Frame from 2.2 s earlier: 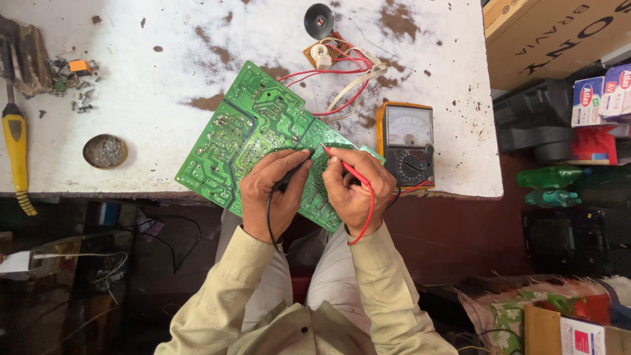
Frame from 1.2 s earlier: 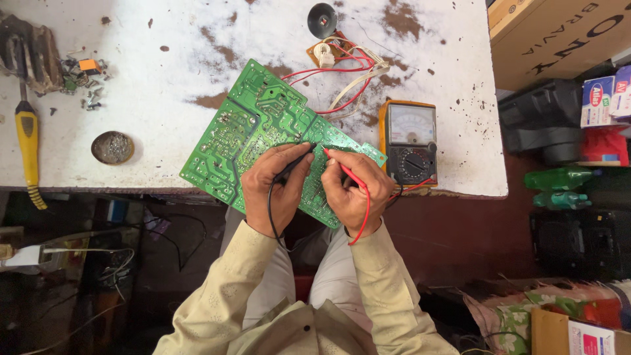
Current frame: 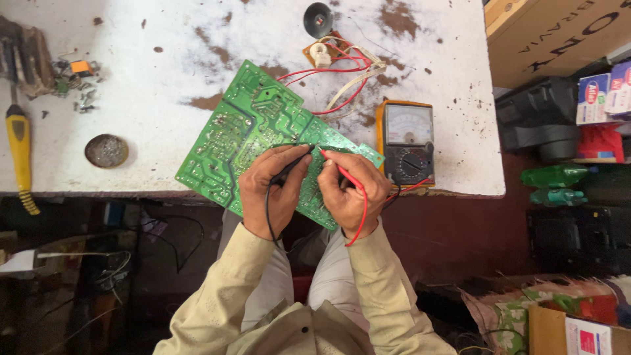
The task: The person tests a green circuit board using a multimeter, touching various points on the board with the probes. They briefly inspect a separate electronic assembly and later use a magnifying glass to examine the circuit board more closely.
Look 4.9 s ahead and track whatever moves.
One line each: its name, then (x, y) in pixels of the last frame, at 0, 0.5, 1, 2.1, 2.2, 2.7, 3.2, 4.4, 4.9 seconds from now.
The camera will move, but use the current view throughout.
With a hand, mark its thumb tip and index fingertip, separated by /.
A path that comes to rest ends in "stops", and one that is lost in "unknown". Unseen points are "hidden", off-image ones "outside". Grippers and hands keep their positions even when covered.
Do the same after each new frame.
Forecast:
black multimeter probe: (291, 166) (291, 164) (292, 164) (293, 164) (293, 164) (273, 161) (267, 178) (273, 163) (270, 162)
red multimeter probe: (343, 171) (342, 171) (343, 171) (342, 171) (342, 171) (365, 157) (342, 171) (328, 169) (318, 164)
left hand: (307, 160)/(304, 147) (308, 158)/(305, 145) (309, 158)/(305, 145) (311, 159)/(306, 146) (311, 159)/(306, 146) (289, 153)/(284, 140) (280, 170)/(273, 159) (287, 155)/(282, 143) (287, 154)/(282, 143)
right hand: (329, 161)/(329, 151) (329, 161)/(329, 152) (329, 162)/(330, 152) (330, 161)/(329, 151) (330, 161)/(329, 151) (359, 153)/(355, 139) (334, 165)/(338, 157) (318, 161)/(323, 157) (309, 158)/(312, 149)

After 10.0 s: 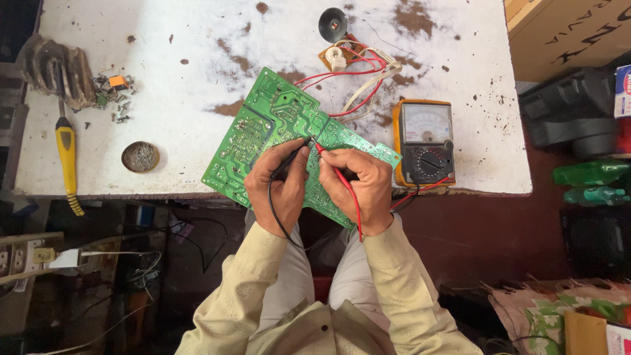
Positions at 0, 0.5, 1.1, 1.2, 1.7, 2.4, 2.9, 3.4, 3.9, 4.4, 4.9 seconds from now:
green circuit board: (296, 151) (296, 151) (296, 151) (296, 151) (296, 151) (296, 151) (296, 151) (313, 142) (320, 136) stops
black multimeter probe: (289, 160) (289, 159) (290, 162) (291, 159) (290, 158) (280, 163) (245, 256) (300, 242) (305, 237) (282, 245) (291, 229)
red multimeter probe: (333, 167) (333, 168) (336, 168) (335, 167) (334, 164) (356, 175) (388, 216) (388, 196) (415, 185) (384, 205) (362, 198)
left hand: (307, 150)/(302, 141) (305, 151)/(301, 142) (307, 151)/(301, 141) (307, 151)/(301, 141) (306, 149)/(302, 140) (295, 159)/(287, 147) (261, 242)/(251, 227) (312, 239)/(303, 210) (320, 234)/(316, 211) (296, 241)/(297, 228) (308, 223)/(304, 211)
right hand: (324, 161)/(325, 155) (322, 161)/(325, 156) (325, 162)/(327, 153) (325, 161)/(327, 152) (324, 159)/(325, 152) (349, 172)/(352, 162) (367, 217)/(377, 202) (379, 178)/(386, 160) (406, 179)/(402, 167) (379, 202)/(376, 192) (361, 192)/(352, 181)

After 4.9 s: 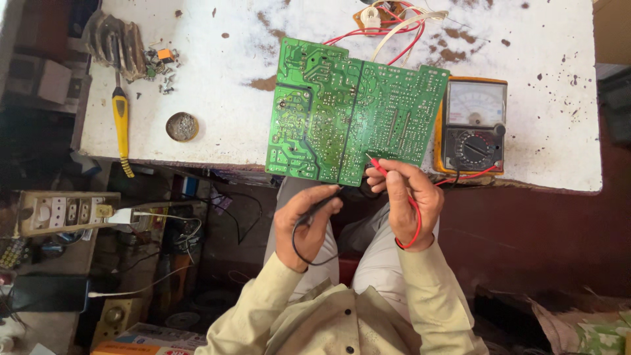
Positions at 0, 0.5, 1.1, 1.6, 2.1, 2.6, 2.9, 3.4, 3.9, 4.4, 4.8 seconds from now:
black multimeter probe: (317, 206) (303, 196) (258, 188) (268, 197) (271, 198) (315, 183) (293, 175) (271, 164) (272, 187) (397, 245) (409, 243)
red multimeter probe: (392, 180) (395, 197) (404, 177) (404, 171) (406, 169) (384, 167) (382, 161) (381, 157) (399, 174) (418, 239) (420, 233)
left hand: (334, 202)/(331, 189) (320, 186)/(314, 174) (277, 177)/(271, 168) (284, 187)/(278, 179) (286, 188)/(280, 179) (330, 172)/(328, 158) (308, 164)/(302, 151) (290, 155)/(282, 142) (287, 182)/(280, 171) (395, 260)/(383, 251) (391, 244)/(372, 236)
right hand: (392, 174)/(384, 162) (385, 188)/(386, 176) (351, 193)/(399, 159) (354, 187)/(400, 152) (358, 186)/(401, 151) (375, 162)/(374, 153) (365, 152)/(367, 148) (365, 148)/(365, 147) (383, 165)/(385, 160) (428, 245)/(402, 239) (432, 231)/(412, 234)

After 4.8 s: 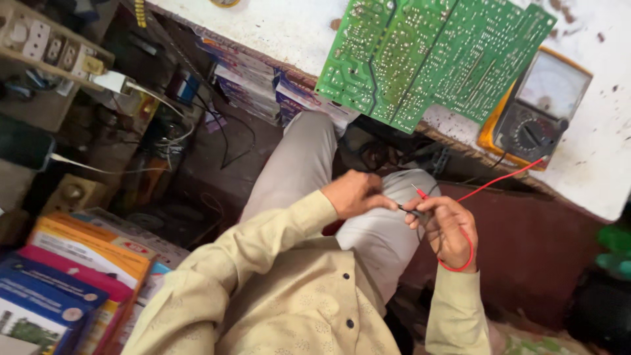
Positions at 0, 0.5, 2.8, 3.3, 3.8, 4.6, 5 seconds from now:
black multimeter probe: (414, 212) (466, 231) (453, 210) (505, 203) (486, 117) (461, 108) (463, 107)
red multimeter probe: (431, 205) (475, 227) (469, 212) (526, 221) (502, 126) (460, 97) (456, 95)
black magnifying glass: hidden hidden (337, 110) (332, 171) (405, 106) (426, 117) (428, 117)
left hand: (396, 207)/(376, 195) (334, 103)/(338, 80) (367, 103)/(360, 80) (329, 211)/(329, 195) (403, 156)/(396, 142) (418, 164)/(415, 140) (419, 165)/(415, 142)
right hand: (444, 207)/(422, 204) (456, 221)/(454, 211) (452, 214)/(456, 206) (503, 226)/(516, 207) (491, 119)/(486, 112) (427, 100)/(440, 88) (422, 101)/(439, 83)

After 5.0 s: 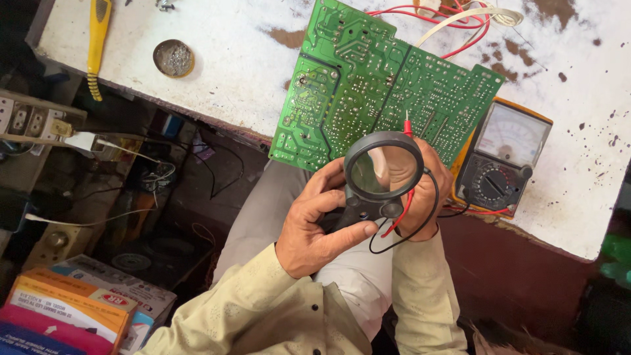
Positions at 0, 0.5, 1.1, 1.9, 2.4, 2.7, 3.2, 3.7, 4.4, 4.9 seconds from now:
black multimeter probe: (417, 167) (418, 169) (420, 175) (419, 176) (422, 174) (421, 173) (420, 171) (417, 169) (403, 172) (402, 167)
black magnifying glass: (380, 182) (380, 183) (381, 186) (381, 187) (382, 186) (381, 186) (379, 184) (375, 179) (372, 171) (370, 169)
left hand: (372, 233)/(368, 207) (373, 235)/(366, 210) (373, 237)/(367, 211) (372, 237)/(364, 213) (372, 235)/(364, 214) (372, 236)/(364, 213) (371, 236)/(366, 215) (367, 230)/(365, 207) (364, 225)/(364, 198) (362, 224)/(362, 197)
right hand: (377, 162)/(393, 141) (378, 164)/(396, 142) (389, 159)/(397, 141) (388, 158)/(396, 141) (387, 156)/(396, 141) (386, 155)/(394, 140) (386, 155)/(395, 141) (386, 152)/(392, 140) (377, 143)/(391, 129) (373, 142)/(390, 130)

